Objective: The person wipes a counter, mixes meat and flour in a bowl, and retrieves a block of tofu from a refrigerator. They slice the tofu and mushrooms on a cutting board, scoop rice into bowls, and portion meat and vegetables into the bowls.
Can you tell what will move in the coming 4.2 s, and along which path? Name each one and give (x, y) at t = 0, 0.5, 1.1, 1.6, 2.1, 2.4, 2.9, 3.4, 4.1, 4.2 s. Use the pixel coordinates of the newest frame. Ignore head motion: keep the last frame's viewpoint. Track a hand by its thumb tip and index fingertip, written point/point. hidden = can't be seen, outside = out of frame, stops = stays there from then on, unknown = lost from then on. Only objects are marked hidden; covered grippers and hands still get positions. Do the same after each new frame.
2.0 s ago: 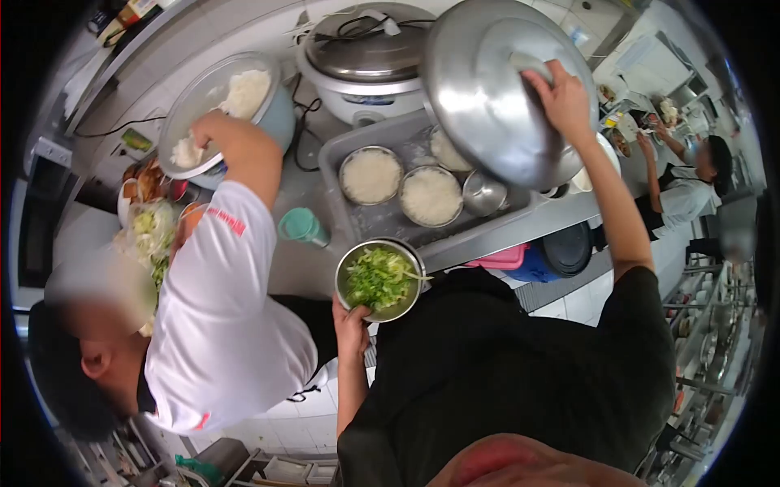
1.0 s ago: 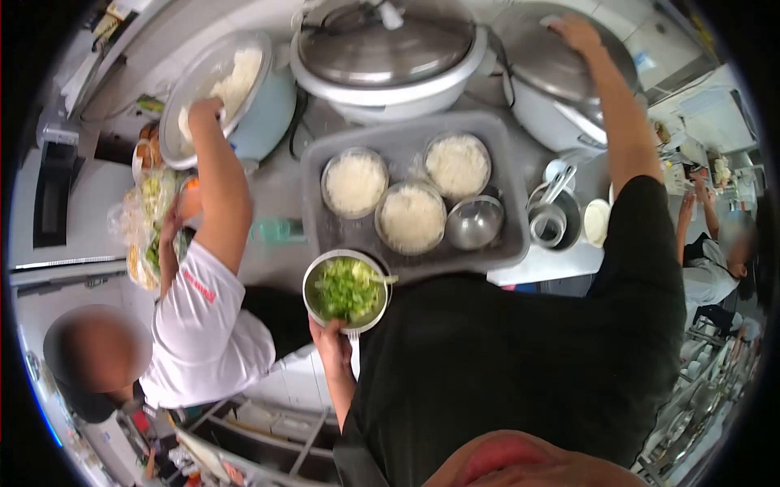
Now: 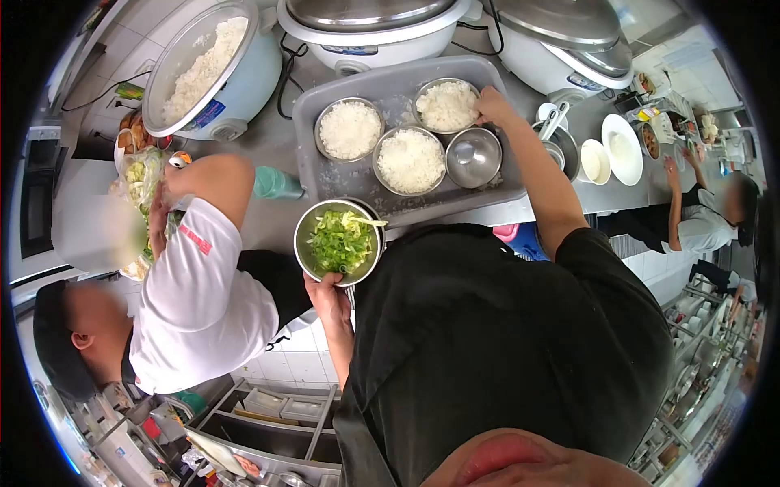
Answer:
steel bowl of white rice: (447, 106) (387, 174) (356, 236) (354, 242) (359, 229) (363, 219) (357, 231) (411, 224) (612, 334) (617, 342)
small clump of rice: hidden (468, 96) (468, 96) (440, 105) (413, 115) hidden hidden hidden hidden hidden
left hand: (339, 276)/(317, 251) (363, 219)/(349, 205) (341, 259)/(333, 249) (339, 266)/(331, 254) (340, 254)/(330, 244) (345, 241)/(334, 227) (339, 254)/(333, 240) (388, 239)/(389, 219) (612, 333)/(611, 322) (619, 339)/(619, 328)
right hand: (474, 106)/(475, 100) (437, 152)/(433, 139) (423, 134)/(411, 128) (438, 97)/(434, 90) (416, 124)/(407, 115) (372, 226)/(350, 221) (427, 152)/(417, 145) (546, 277)/(548, 268) (614, 399)/(612, 395) (625, 398)/(622, 394)

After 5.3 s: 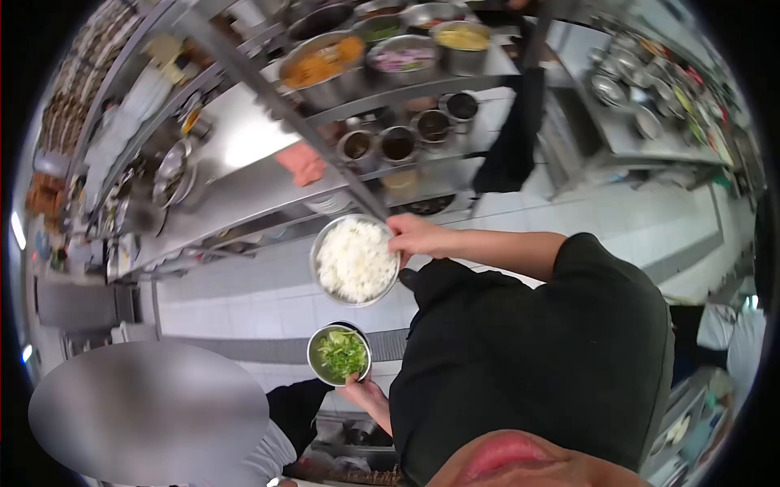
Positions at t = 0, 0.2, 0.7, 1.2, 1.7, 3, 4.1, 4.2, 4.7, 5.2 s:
steel bowl of chopped greens: (339, 354) (301, 351) (243, 271) (230, 184) (221, 175) (242, 171) stops
steel bowl of white rice: (355, 259) (302, 218) (264, 159) (256, 135) stops
steel bowl of dark meat chunks: hidden (282, 109) (282, 109) (287, 111) (271, 153) (273, 168) stops
bamboo steamer basket: hidden hidden hidden hidden hidden (134, 75) (156, 49) (139, 86) (222, 202) hidden
white paper tub: hidden hidden hidden hidden hidden hidden hidden hidden (233, 161) (209, 200)
left hand: (356, 373)/(334, 368) (320, 368)/(296, 372) (249, 285)/(235, 284) (225, 194)/(219, 187) (207, 181)/(209, 180) (208, 189)/(210, 188) (186, 51)/(181, 45) (171, 89)/(164, 83) (232, 216)/(229, 208) (201, 201)/(197, 193)
right hand: (385, 248)/(387, 244) (325, 211)/(326, 210) (269, 161)/(274, 159) (293, 116)/(300, 119) (281, 164)/(284, 156) unknown

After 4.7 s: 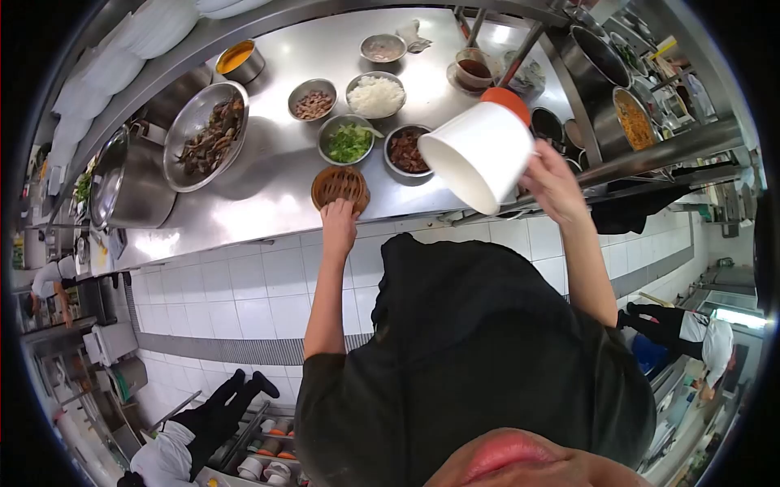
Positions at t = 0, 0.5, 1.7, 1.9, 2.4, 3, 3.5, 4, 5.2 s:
steel bowl of dark meat chunks: (408, 151) (408, 151) (408, 151) (413, 154) (496, 236) (603, 274) (671, 256) (681, 231) (684, 193)
bamboo steamer basket: (340, 190) hidden (335, 133) (335, 133) (335, 133) (335, 133) hidden hidden hidden
white paper tub: (478, 156) (330, 187) (318, 114) (318, 114) (318, 114) (318, 114) hidden hidden hidden
left hand: (358, 214)/(353, 201) (312, 188)/(301, 171) (378, 150)/(367, 144) (401, 168)/(394, 162) (479, 242)/(480, 234) (600, 267)/(601, 258) (667, 248)/(668, 242) (682, 229)/(682, 225) (687, 194)/(685, 190)
right hand: (528, 152)/(525, 154) (454, 163)/(455, 145) (480, 189)/(477, 182) (493, 229)/(492, 227) (552, 338)/(554, 334) (634, 296)/(638, 291) (583, 388)/(582, 385) (635, 336)/(638, 332) (717, 178)/(720, 174)

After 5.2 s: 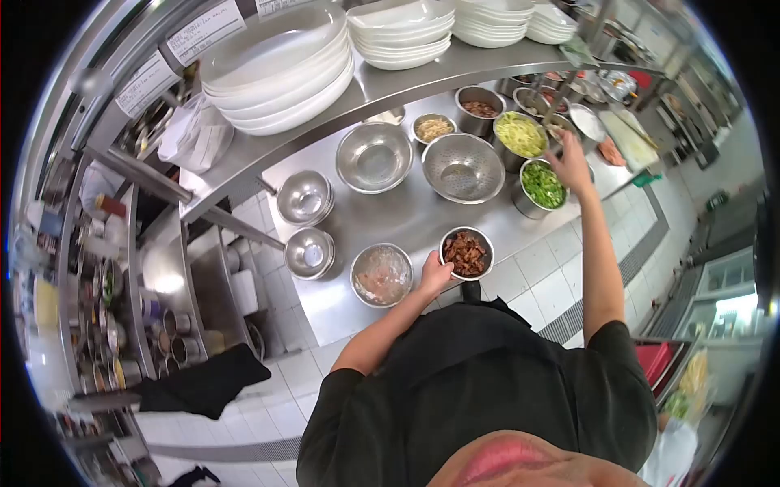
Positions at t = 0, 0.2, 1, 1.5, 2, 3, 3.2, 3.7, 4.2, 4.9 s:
steel bowl of dark meat chunks: (466, 253) (453, 238) (402, 209) stops
steel colander: (463, 168) (463, 168) (460, 168) (483, 191) (489, 193) stops
metal tongs: hidden hidden hidden (546, 144) (470, 192) (421, 201) (421, 199) (427, 176) (443, 123) (412, 207)
left hand: (451, 263)/(449, 256) (445, 252)/(440, 246) (455, 191)/(455, 197) (468, 217)/(450, 211) (476, 193)/(482, 195) (423, 264)/(418, 256) (417, 266)/(412, 258) (407, 280)/(401, 273) (401, 285)/(395, 279) (398, 291)/(391, 286)
right hand: (550, 152)/(558, 132) (543, 97)/(547, 78) (541, 63)/(540, 54) (553, 167)/(550, 159) (486, 192)/(484, 204) (435, 203)/(430, 194) (435, 199)/(429, 192) (446, 177)/(440, 171) (454, 126)/(459, 119) (426, 209)/(420, 199)

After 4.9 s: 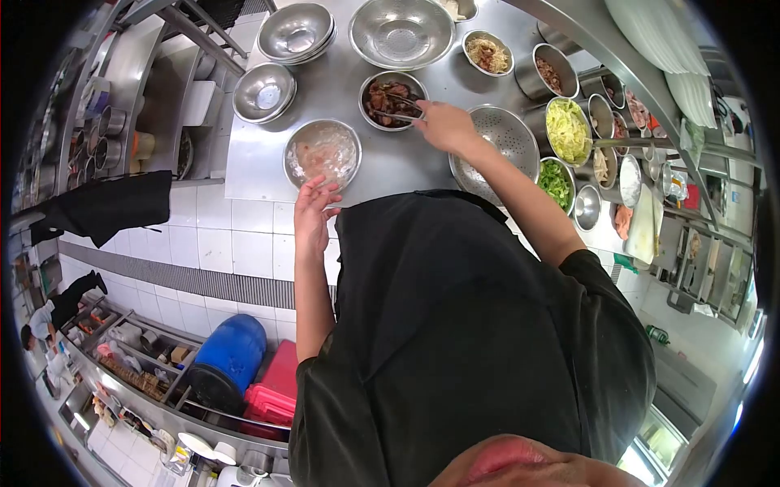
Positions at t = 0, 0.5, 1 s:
metal tongs: (403, 108) (443, 91) (509, 56)
right hand: (417, 120)/(419, 105) (462, 104)/(461, 90) (521, 63)/(523, 58)

